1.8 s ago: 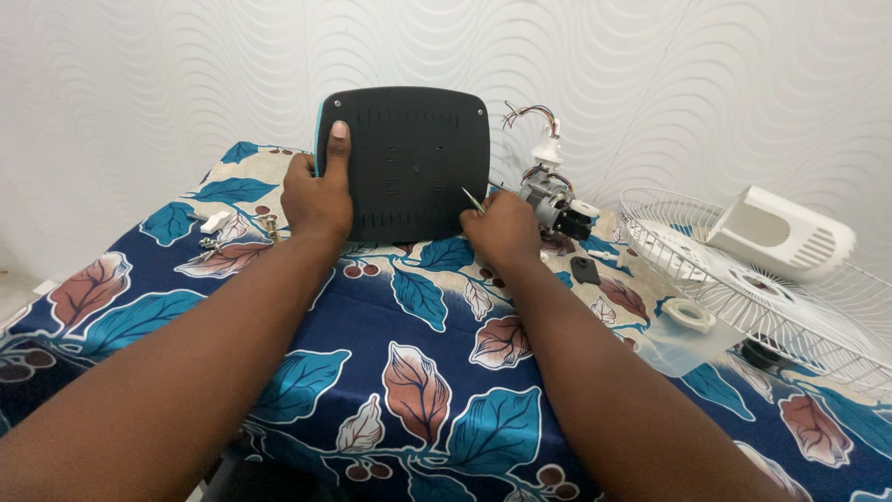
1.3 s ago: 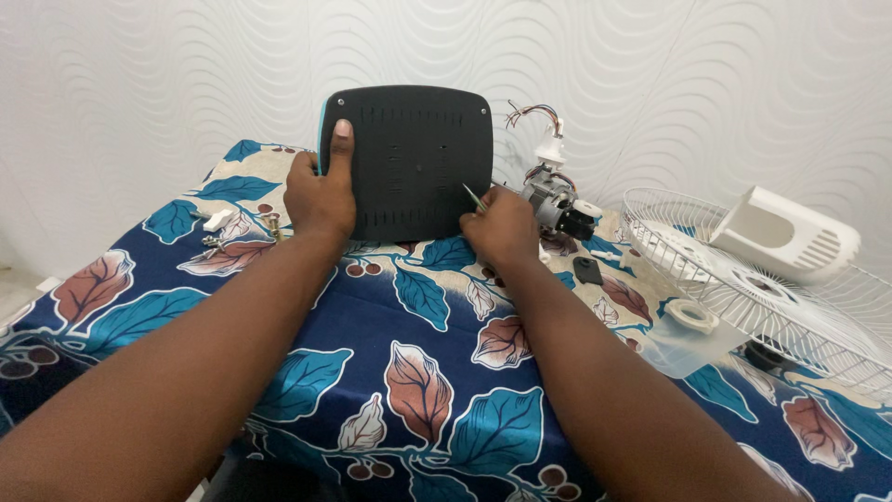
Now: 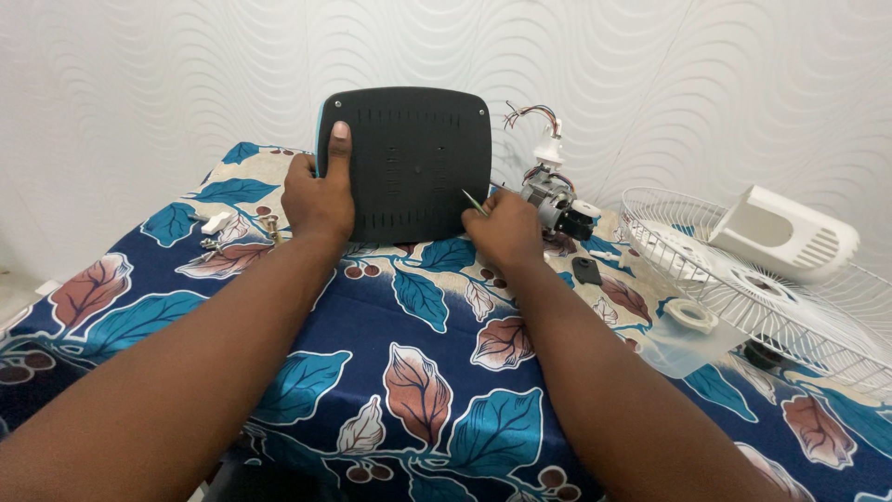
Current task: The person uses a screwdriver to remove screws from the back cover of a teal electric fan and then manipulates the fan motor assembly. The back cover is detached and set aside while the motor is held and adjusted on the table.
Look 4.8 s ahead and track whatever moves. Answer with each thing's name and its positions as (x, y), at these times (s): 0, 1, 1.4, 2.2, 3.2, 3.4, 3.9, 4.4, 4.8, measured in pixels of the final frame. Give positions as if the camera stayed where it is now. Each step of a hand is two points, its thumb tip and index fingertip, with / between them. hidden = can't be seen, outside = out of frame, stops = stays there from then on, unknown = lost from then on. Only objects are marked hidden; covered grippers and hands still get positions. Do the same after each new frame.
small green screwdriver: (477, 204) (482, 198) (485, 204) (480, 204) (484, 200) (485, 198) (506, 188) (511, 182) (500, 182)
small silver screw: hidden hidden hidden hidden hidden hidden (479, 193) (466, 182) (452, 187)
left hand: (342, 127)/(334, 175) (344, 129)/(336, 176) (342, 127)/(333, 175) (342, 128)/(335, 176) (343, 127)/(335, 174) (343, 126)/(335, 173) (338, 134)/(295, 137) (436, 184)/(430, 152) (432, 195)/(441, 179)
right hand: (471, 215)/(486, 218) (464, 220)/(483, 221) (475, 218)/(488, 222) (471, 221)/(485, 224) (476, 220)/(486, 218) (477, 215)/(485, 212) (478, 198)/(481, 192) (466, 189)/(485, 182) (456, 192)/(477, 185)

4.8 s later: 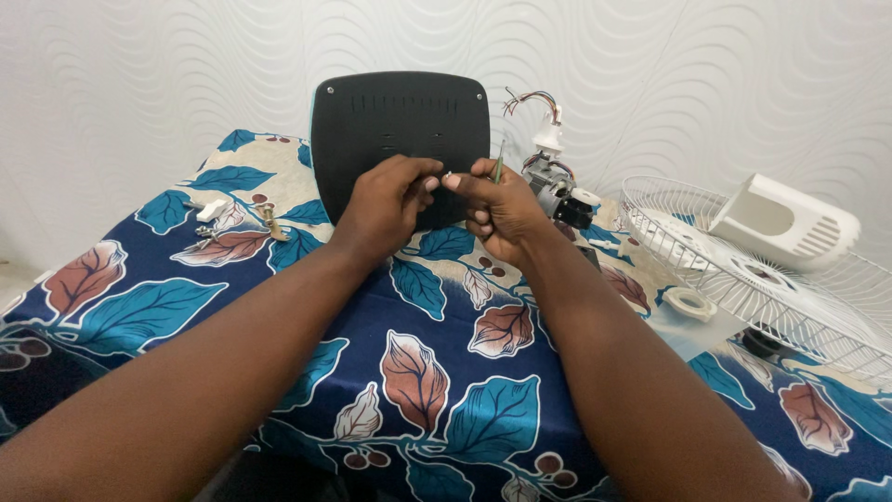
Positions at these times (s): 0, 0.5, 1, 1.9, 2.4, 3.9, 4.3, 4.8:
small green screwdriver: (498, 169) (492, 169) (487, 178) (471, 181) (472, 183) (469, 199) (478, 217) (478, 231)
brown switch strip with white knob: (240, 215) (240, 215) (240, 215) (240, 215) (240, 215) (248, 241) (208, 240) (208, 240)
left hand: (429, 182)/(437, 165) (439, 189)/(444, 178) (430, 186)/(430, 185) (259, 224)/(248, 215) (233, 248)/(220, 235) (250, 182)/(251, 179) (359, 140)/(321, 161) (332, 116)/(340, 139)
right hand: (453, 179)/(475, 172) (452, 187)/(471, 172) (449, 183)/(462, 182) (434, 190)/(438, 191) (436, 190)/(439, 191) (443, 183)/(442, 191) (454, 182)/(456, 189) (462, 186)/(461, 190)

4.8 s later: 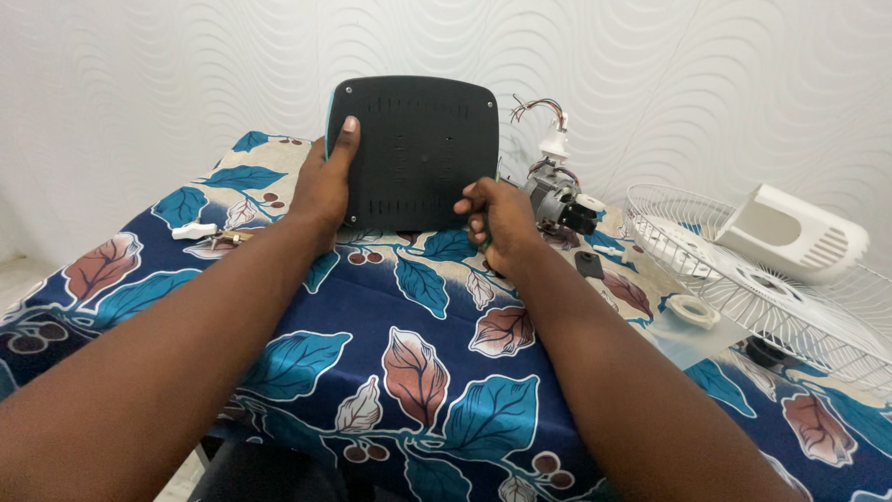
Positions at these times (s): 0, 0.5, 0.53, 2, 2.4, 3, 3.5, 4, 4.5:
teal fan base with black cover: (413, 153) (409, 147) (406, 146) (396, 143) stops
small green screwdriver: (486, 234) (487, 217) (484, 216) (406, 218) (405, 217) (406, 220) (415, 216) (408, 218) (403, 218)
small silver screw: (353, 218) (353, 218) (353, 218) (353, 218) (371, 218) stops
left hand: (348, 118)/(354, 141) (346, 120)/(350, 132) (346, 120)/(349, 132) (384, 155)/(359, 130) stops
right hand: (472, 190)/(471, 193) (483, 199)/(469, 191) (481, 197)/(467, 191) (417, 218)/(418, 220) (416, 213)/(418, 227) (416, 214)/(418, 229) (409, 221)/(414, 219) (414, 213)/(419, 231) (400, 227)/(411, 224)

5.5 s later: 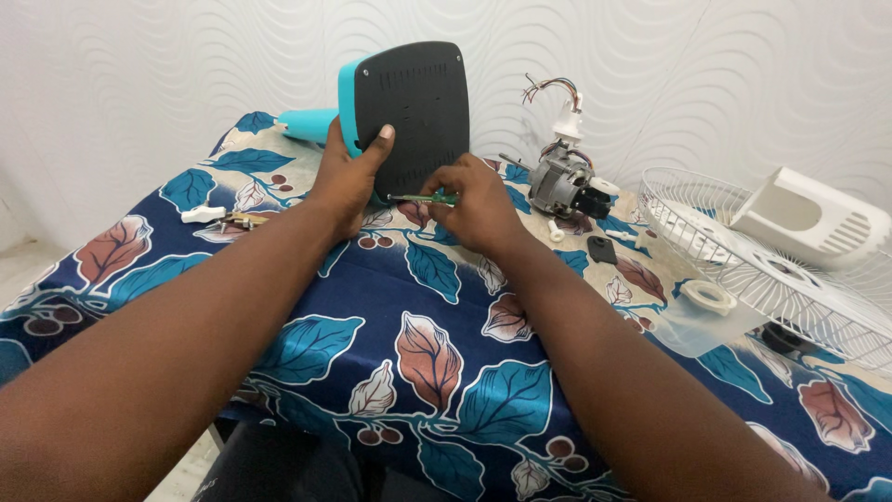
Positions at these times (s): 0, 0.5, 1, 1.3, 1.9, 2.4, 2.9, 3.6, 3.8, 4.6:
small green screwdriver: (425, 198) (424, 199) (421, 200) (429, 201) (431, 204) (425, 204) (438, 185) stops
small silver screw: (390, 197) (390, 196) (396, 194) (400, 194) (404, 198) (406, 198) (412, 197) stops
left hand: (391, 130)/(365, 111) (393, 134)/(365, 107) (398, 133)/(367, 107) (401, 132)/(367, 105) (405, 133)/(373, 106) stops

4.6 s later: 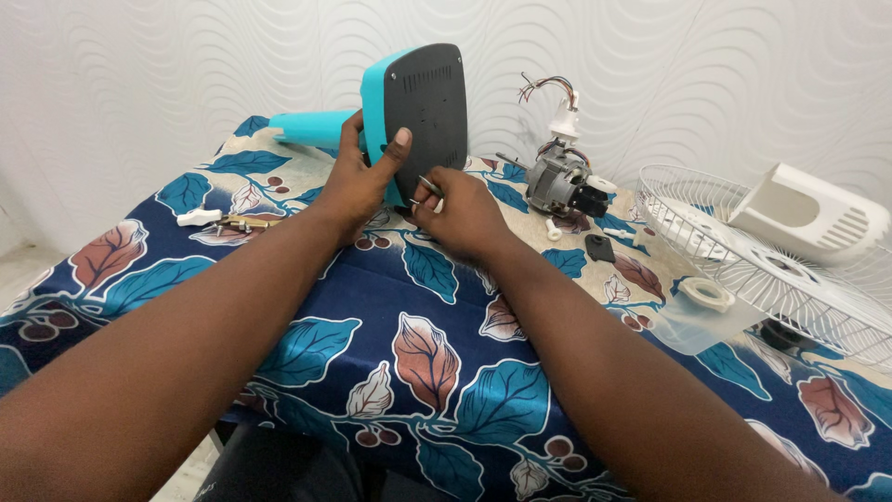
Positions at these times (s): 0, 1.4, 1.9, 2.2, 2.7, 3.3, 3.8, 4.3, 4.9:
small green screwdriver: (432, 187) (460, 178) (462, 177) (465, 178) (462, 181) (459, 181) (458, 181) (458, 164) (453, 168)
small silver screw: (413, 201) (427, 179) (430, 178) hidden hidden hidden hidden hidden hidden
left hand: (404, 132)/(372, 112) (413, 166)/(404, 152) (430, 184)/(421, 178) (394, 213)/(386, 207) (268, 228)/(245, 224) (260, 228)/(235, 229) (258, 224)/(238, 222) (367, 98)/(346, 103) (397, 134)/(369, 108)
right hand: (419, 212)/(423, 201) (432, 182)/(428, 182) (432, 177)/(425, 186) (433, 179)/(430, 187) (430, 182)/(428, 191) (428, 181)/(428, 194) (433, 198)/(431, 192) (447, 173)/(432, 167) (437, 182)/(431, 170)

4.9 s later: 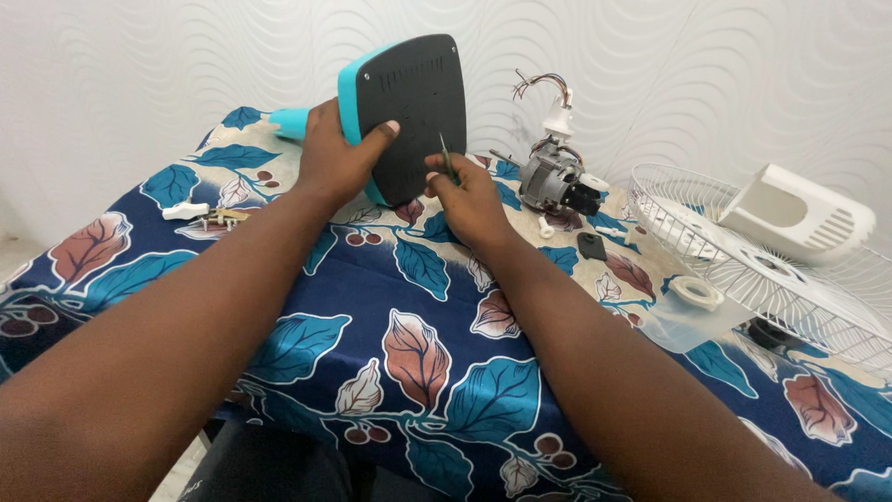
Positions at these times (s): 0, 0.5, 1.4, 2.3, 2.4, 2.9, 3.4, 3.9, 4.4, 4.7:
teal fan base with black cover: (404, 119) (394, 107) (392, 102) (398, 104) (398, 105) (401, 97) (404, 90) (411, 89) (415, 93) (423, 114)
small green screwdriver: (449, 163) (465, 161) (483, 156) (480, 153) (481, 154) (479, 151) (489, 152) (485, 159) (472, 163) (460, 171)
left hand: (393, 128)/(364, 102) (328, 85)/(318, 81) (320, 81)/(311, 92) (357, 95)/(341, 114) (366, 104)/(349, 109) (386, 129)/(358, 114) (344, 84)/(384, 111) (357, 89)/(371, 102) (351, 96)/(365, 99) (370, 106)/(375, 107)
right hand: (432, 177)/(427, 165) (441, 168)/(443, 163) (465, 158)/(474, 163) (465, 160)/(506, 119) (467, 163)/(507, 125) (463, 156)/(492, 140) (472, 151)/(479, 149) (466, 159)/(471, 170) (456, 163)/(457, 187) (439, 177)/(445, 197)

